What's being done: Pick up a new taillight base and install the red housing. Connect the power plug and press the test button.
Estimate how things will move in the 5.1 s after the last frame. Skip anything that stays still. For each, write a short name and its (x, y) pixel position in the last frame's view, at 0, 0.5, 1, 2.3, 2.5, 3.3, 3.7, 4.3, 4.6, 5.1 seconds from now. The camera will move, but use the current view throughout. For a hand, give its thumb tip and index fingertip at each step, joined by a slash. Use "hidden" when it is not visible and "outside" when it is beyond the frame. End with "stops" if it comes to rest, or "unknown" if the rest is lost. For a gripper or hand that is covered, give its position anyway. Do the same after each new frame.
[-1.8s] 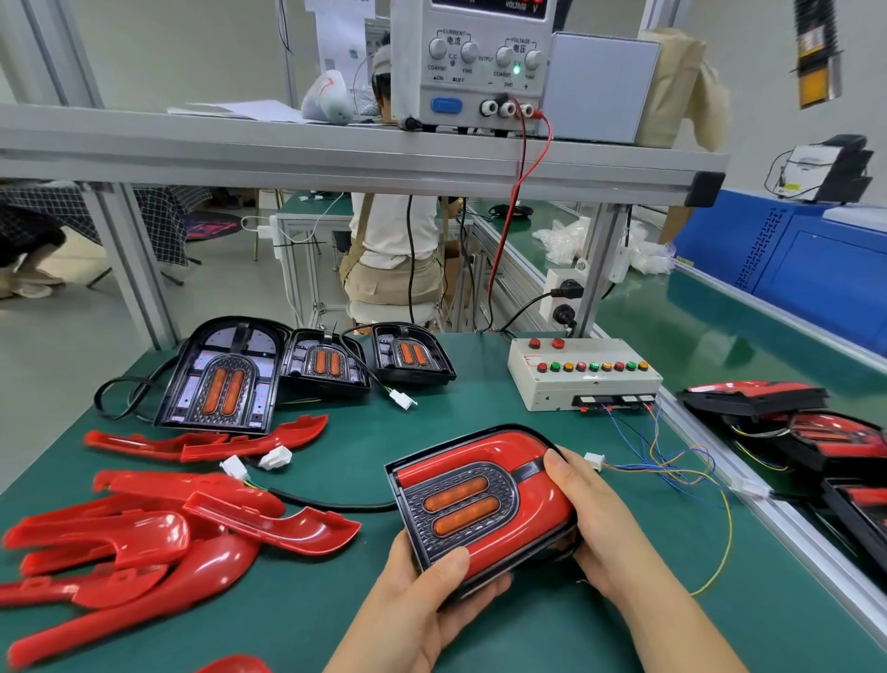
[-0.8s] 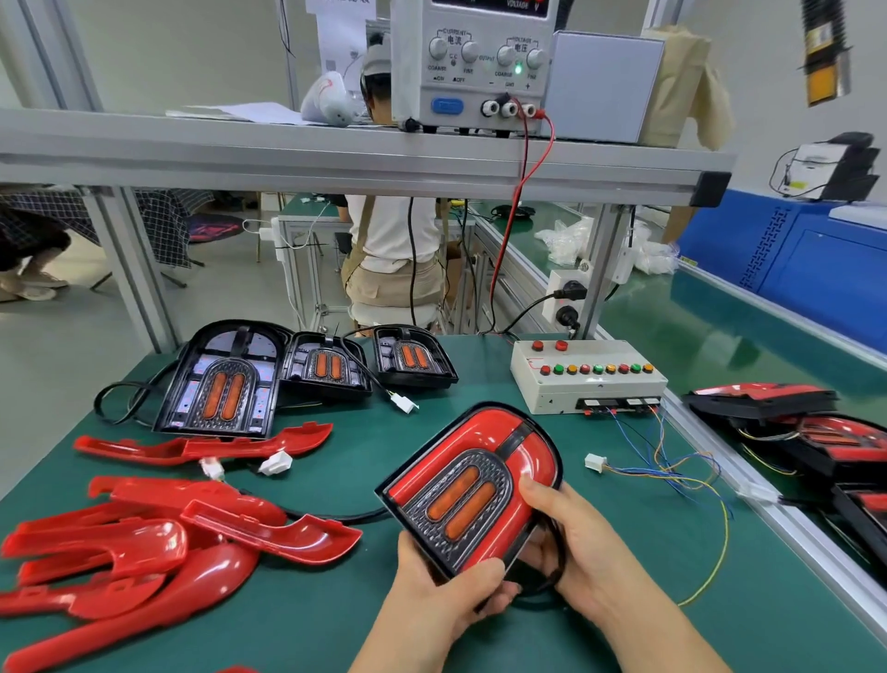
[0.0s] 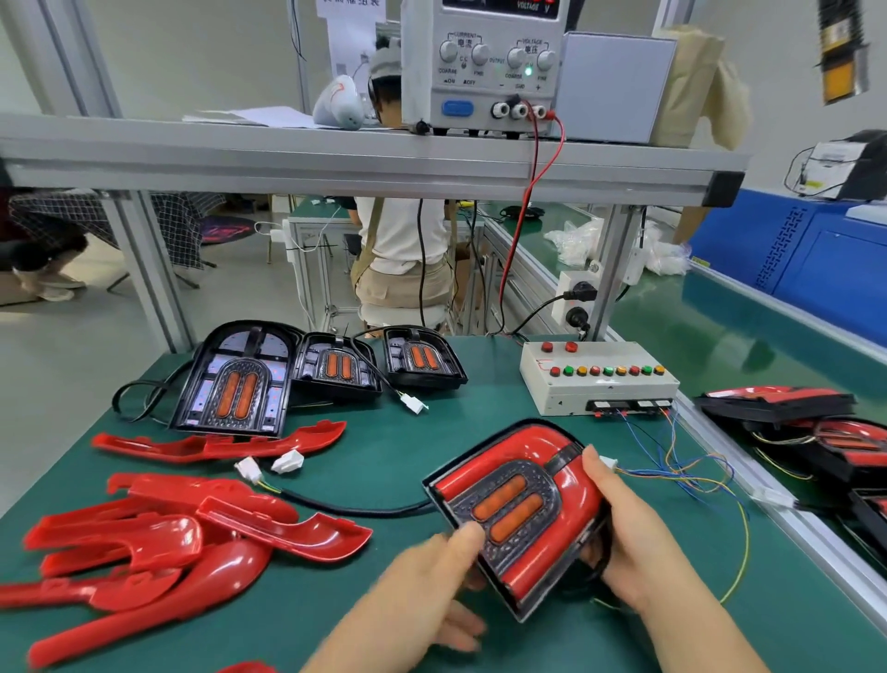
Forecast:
red and black taillight with cable: (517, 511) (504, 526) (500, 523) (504, 521) (504, 521) (504, 521) (504, 521) (500, 522) (490, 518) (487, 471)
white test connector with colored wires: (608, 465) (608, 465) (608, 465) (608, 453) (608, 455) (598, 440) (594, 445) (590, 431) (605, 435) (605, 435)
left hand: (490, 524)/(491, 543) (297, 458)/(229, 465) (288, 403)/(261, 415) (553, 405)/(557, 402) (560, 415)/(565, 411) (573, 432)/(581, 433) (572, 441)/(581, 438) (504, 468)/(465, 485) (494, 474)/(478, 493) (432, 443)/(462, 462)
right hand: (573, 456)/(541, 471) (553, 465)/(542, 485) (561, 462)/(572, 515) (614, 450)/(604, 450) (612, 451)/(606, 459) (595, 443)/(590, 442) (593, 451)/(591, 452) (604, 444)/(592, 430) (582, 463)/(574, 466) (596, 475)/(595, 465)

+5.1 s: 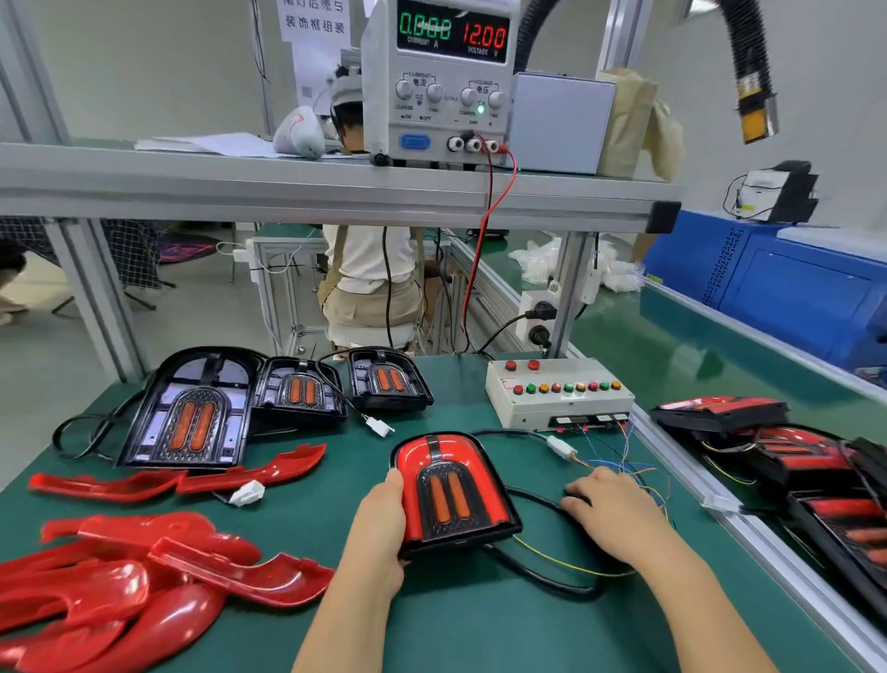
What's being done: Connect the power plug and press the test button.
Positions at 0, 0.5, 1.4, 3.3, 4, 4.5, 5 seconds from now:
right hand: (559, 490)/(558, 480) (580, 440)/(571, 452) (538, 418)/(522, 378) unknown

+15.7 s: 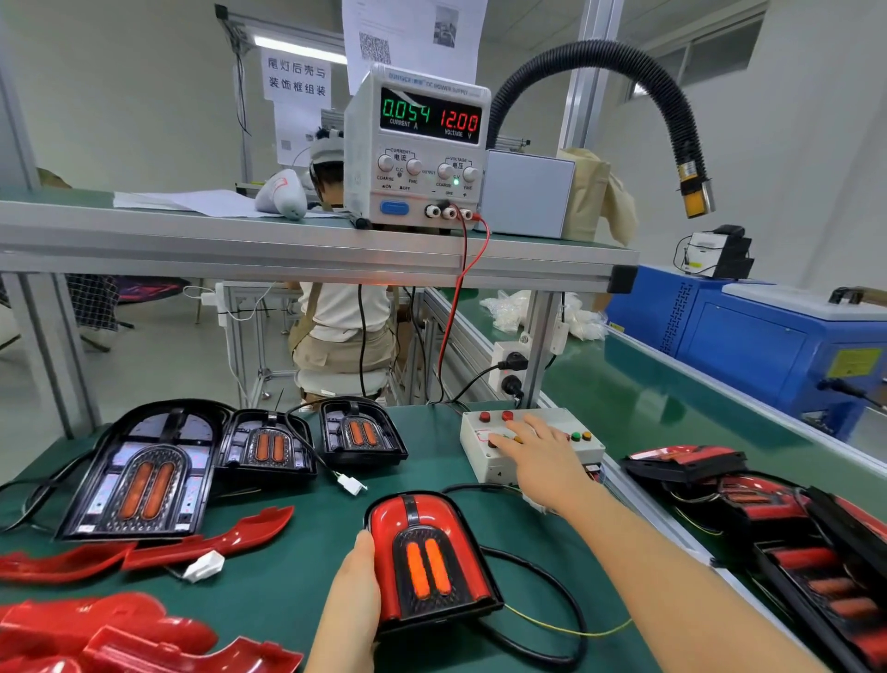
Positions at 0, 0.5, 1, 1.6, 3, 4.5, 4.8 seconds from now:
red and black taillight with cable: hidden hidden hidden (393, 578) (405, 574) (383, 575) (374, 579)
white test connector with colored wires: hidden hidden hidden (515, 491) (540, 520) stops

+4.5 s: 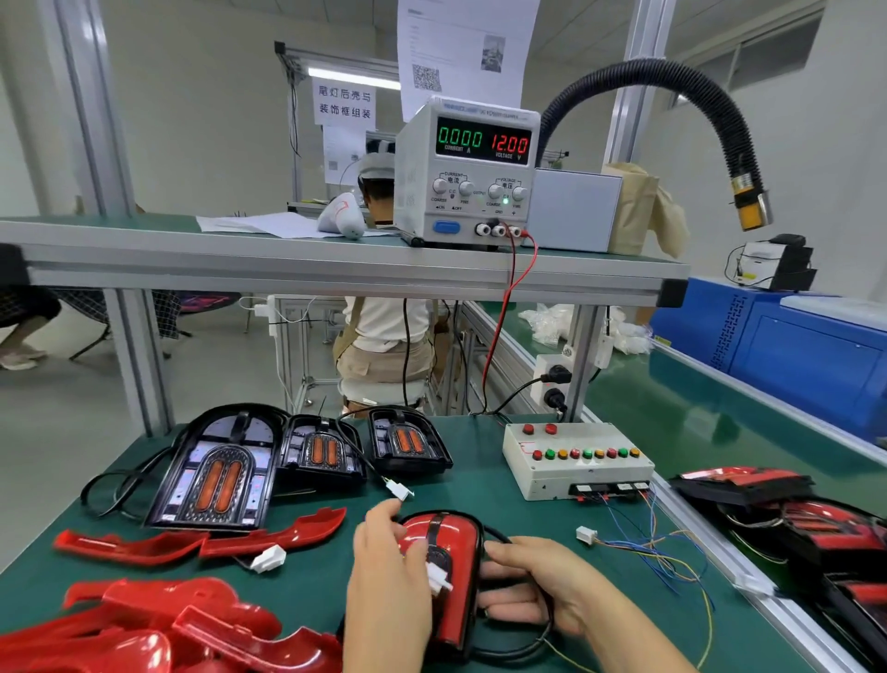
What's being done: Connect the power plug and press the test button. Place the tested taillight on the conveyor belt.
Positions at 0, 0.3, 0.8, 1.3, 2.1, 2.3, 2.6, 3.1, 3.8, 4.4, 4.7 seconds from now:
red and black taillight with cable: (432, 579) (423, 583) (433, 583) (421, 579) (501, 497) (589, 466) (742, 446) (794, 471) (807, 499) (795, 488) (795, 488)
left hand: (418, 535)/(404, 495) (374, 536)/(358, 505) (416, 534)/(406, 499) (470, 554)/(460, 506) (445, 492)/(441, 480) (473, 487)/(471, 481) (452, 520)/(454, 524) (445, 518)/(449, 522) stops
right hand: (478, 553)/(475, 554) (489, 547)/(481, 556) (456, 569)/(454, 585) (456, 572)/(446, 573) (526, 507)/(533, 493) (614, 475)/(615, 465) (763, 452)/(767, 459) (834, 465)/(842, 472) (828, 490)/outside (756, 472)/(807, 451) (759, 475)/(796, 468)

